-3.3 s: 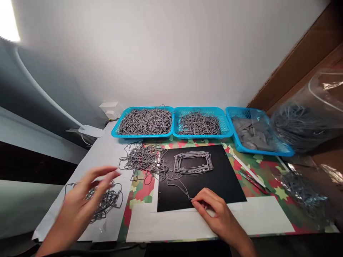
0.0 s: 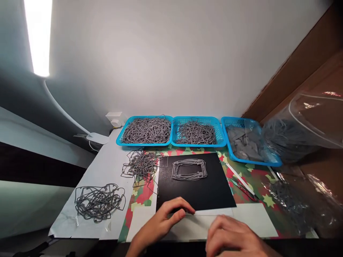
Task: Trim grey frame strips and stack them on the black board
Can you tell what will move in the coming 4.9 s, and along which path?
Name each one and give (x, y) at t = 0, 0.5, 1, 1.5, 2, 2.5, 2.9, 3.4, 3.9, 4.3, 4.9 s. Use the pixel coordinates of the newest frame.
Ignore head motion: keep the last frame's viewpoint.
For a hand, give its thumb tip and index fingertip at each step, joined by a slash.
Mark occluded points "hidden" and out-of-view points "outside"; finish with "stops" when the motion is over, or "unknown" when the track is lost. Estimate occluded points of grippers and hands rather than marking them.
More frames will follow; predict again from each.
grey frame strip: hidden (207, 243) (192, 221) (192, 203) (192, 199) (195, 192) (193, 192) (189, 194) (199, 192) (199, 191) (198, 196)
grey frame strip: hidden hidden (173, 202) (175, 201) (173, 200) (175, 188) (175, 189) (171, 195) (141, 180) (154, 184) hidden
left hand: (183, 209)/(190, 213) (184, 228)/(200, 230) (178, 201)/(181, 198) (170, 206)/(174, 196) (168, 197)/(170, 200) (143, 182)/(143, 186) (175, 187)/(171, 187) (160, 198)/(159, 203) (120, 178)/(121, 181) (155, 177)/(154, 178) (196, 197)/(200, 193)

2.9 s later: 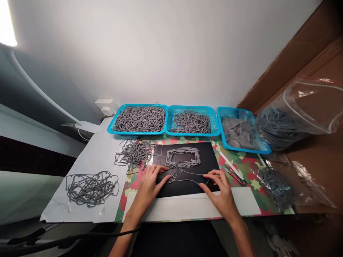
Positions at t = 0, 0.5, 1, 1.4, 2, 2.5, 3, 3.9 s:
grey frame strip: (186, 178) (182, 180) (192, 178) (192, 177) (191, 181) (191, 178) (182, 161) hidden
grey frame strip: (168, 176) (164, 180) (134, 167) (148, 170) hidden hidden hidden hidden
left hand: (169, 173)/(165, 174) (153, 183)/(152, 188) (111, 164)/(113, 167) (149, 164)/(147, 165) (188, 182)/(193, 178) (176, 176)/(174, 180) (171, 155)/(170, 161) (154, 155)/(152, 154)
right hand: (202, 182)/(202, 177) (201, 185)/(199, 188) (206, 187)/(205, 190) (205, 177)/(203, 177) (198, 185)/(192, 182) (208, 171)/(203, 173) (193, 153)/(195, 159) (204, 149)/(201, 150)

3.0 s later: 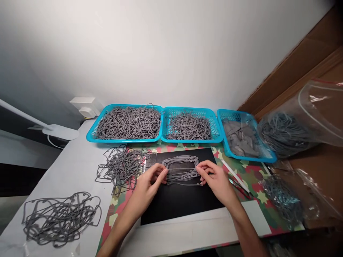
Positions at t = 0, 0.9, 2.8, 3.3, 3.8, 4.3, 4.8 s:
grey frame strip: hidden hidden hidden (189, 227) (189, 215) (184, 215) (182, 215)
left hand: (168, 171)/(167, 176) (147, 169)/(144, 167) unknown
right hand: (195, 167)/(196, 171) (207, 161)/(203, 160) unknown

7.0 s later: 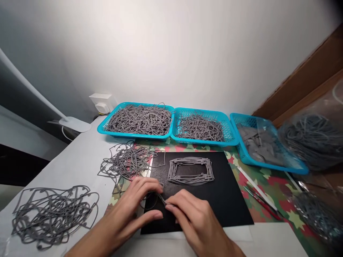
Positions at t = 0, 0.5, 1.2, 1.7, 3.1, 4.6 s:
grey frame strip: (161, 200) (181, 203) (211, 218) (215, 217) hidden hidden
grey frame strip: hidden (144, 189) (155, 185) (156, 180) (156, 188) (201, 218)
left hand: (156, 208)/(160, 197) (140, 183)/(146, 181) (146, 176)/(144, 170) (199, 203)/(202, 208) (154, 179)/(158, 175) (177, 221)/(171, 222)
right hand: (170, 207)/(162, 211) (225, 230)/(207, 218) (239, 219)/(235, 219) (236, 213)/(239, 218) (199, 175)/(196, 177) (223, 202)/(224, 201)

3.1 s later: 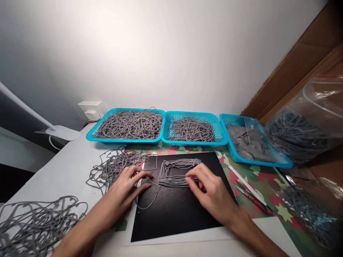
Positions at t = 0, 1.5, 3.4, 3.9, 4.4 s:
grey frame strip: (147, 193) (191, 220) hidden hidden hidden
grey frame strip: hidden hidden hidden (153, 221) (182, 202)
left hand: (145, 184)/(150, 180) (168, 225)/(162, 226) unknown
right hand: (189, 176)/(186, 179) (214, 201)/(216, 200) (167, 209)/(169, 209) (161, 231)/(164, 230) (205, 194)/(203, 198)

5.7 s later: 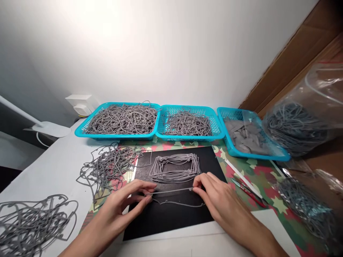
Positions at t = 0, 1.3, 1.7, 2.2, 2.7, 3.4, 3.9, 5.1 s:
grey frame strip: (176, 197) (173, 166) (174, 166) hidden hidden hidden hidden hidden
grey frame strip: hidden hidden hidden hidden (108, 187) (172, 216) (170, 211) (174, 167)
left hand: (150, 197)/(156, 190) (154, 158)/(154, 165) (155, 157)/(155, 158) (102, 200)/(100, 195) (102, 186)/(107, 187) (158, 192)/(155, 206) (145, 199)/(144, 197) (155, 158)/(154, 164)
right hand: (197, 187)/(194, 193) (189, 155)/(189, 159) (193, 155)/(189, 157) (199, 156)/(198, 153) (200, 157)/(197, 154) (180, 211)/(179, 213) (195, 194)/(195, 195) (191, 154)/(190, 155)

